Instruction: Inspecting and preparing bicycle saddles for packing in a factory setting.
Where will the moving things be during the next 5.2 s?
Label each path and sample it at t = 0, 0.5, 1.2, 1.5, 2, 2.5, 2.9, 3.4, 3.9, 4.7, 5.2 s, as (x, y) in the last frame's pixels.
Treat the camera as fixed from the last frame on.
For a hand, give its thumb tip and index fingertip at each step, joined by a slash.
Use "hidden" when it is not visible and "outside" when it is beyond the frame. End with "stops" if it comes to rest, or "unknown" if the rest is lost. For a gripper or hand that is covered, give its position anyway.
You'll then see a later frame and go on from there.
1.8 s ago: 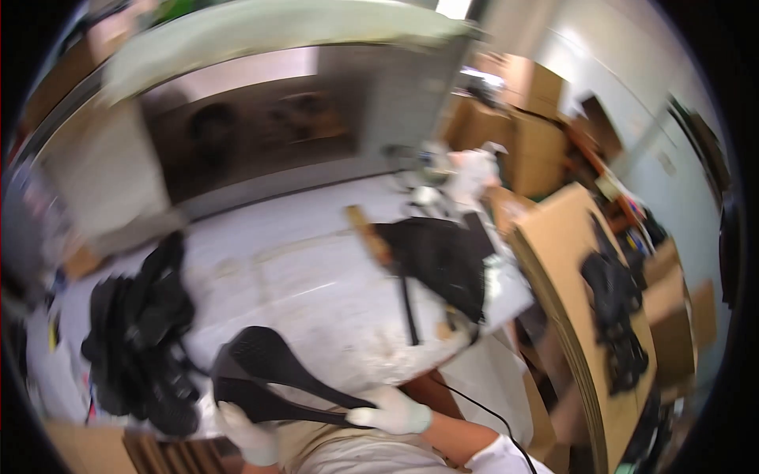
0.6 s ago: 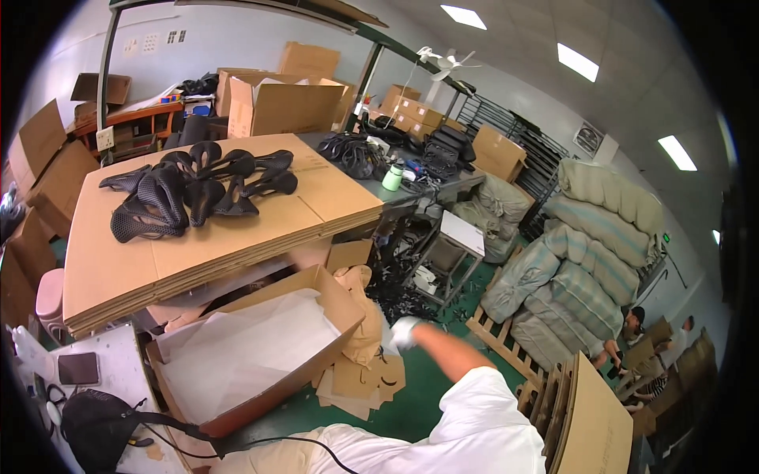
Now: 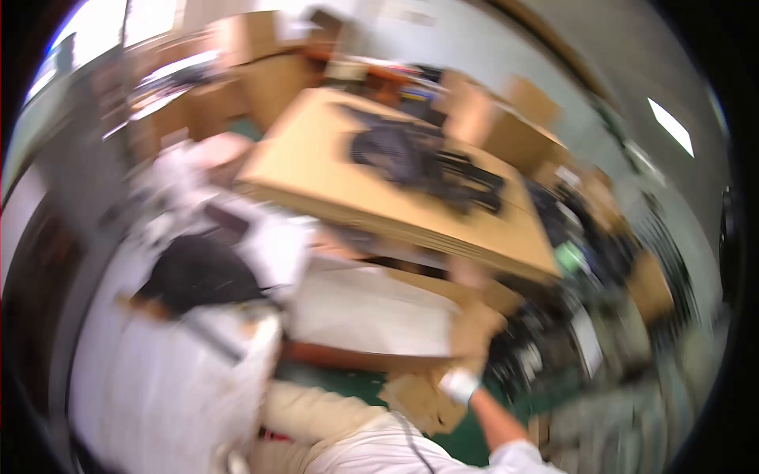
black honeycomb saddle pad: hidden hidden hidden (135, 454) (182, 391) (203, 385) (124, 302) (52, 269) stops
black honeycomb saddle pad: (52, 254) (52, 254) (52, 254) (52, 254) (52, 254) (45, 263) (172, 456) stops
smooth black saddle shell: (23, 331) (23, 331) (23, 331) (23, 331) (23, 331) (23, 331) (23, 331) (23, 331) (28, 335) (91, 393) (168, 392)
left hand: (236, 453)/(225, 439) outside unknown
right hand: (454, 386)/(458, 386) outside outside (201, 439)/(195, 451) (227, 376)/(228, 374) (240, 342)/(235, 347) (166, 257)/(158, 279) (63, 298)/(66, 297) (39, 338)/(39, 341) (119, 328)/(118, 333) (233, 315)/(218, 327)

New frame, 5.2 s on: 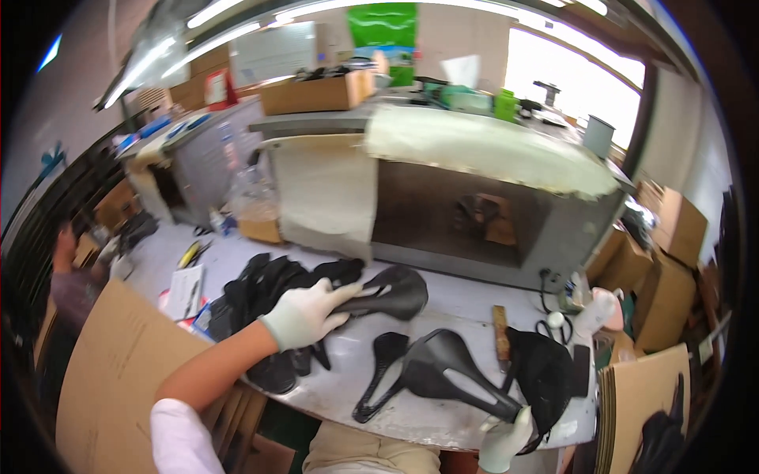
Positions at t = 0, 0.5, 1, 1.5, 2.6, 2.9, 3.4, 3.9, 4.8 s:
black honeycomb saddle pad: (383, 373) (383, 373) (389, 375) (328, 365) (402, 410) (403, 410) (403, 416) (401, 417) (403, 423)
smooth black saddle shell: (457, 373) (439, 441) (441, 409) (406, 416) (406, 398) (406, 396) (403, 398) (401, 404) (399, 416)
smooth black saddle shell: (385, 294) (415, 201) (419, 193) (419, 193) hidden hidden hidden hidden hidden
left hand: (344, 318)/(355, 287) (421, 251)/(414, 227) (366, 377)/(379, 373) (306, 375)/(314, 350) (386, 417)/(395, 382) (387, 416)/(394, 383) (387, 427)/(392, 394) (395, 422)/(395, 388) (398, 402)/(411, 374)
right hand: (529, 410)/(514, 400) (506, 443)/(487, 445) (449, 414)/(462, 408) (402, 423)/(421, 404) (417, 422)/(424, 393) (416, 422)/(423, 394) (413, 429)/(420, 398) (407, 426)/(419, 396) outside/(411, 452)

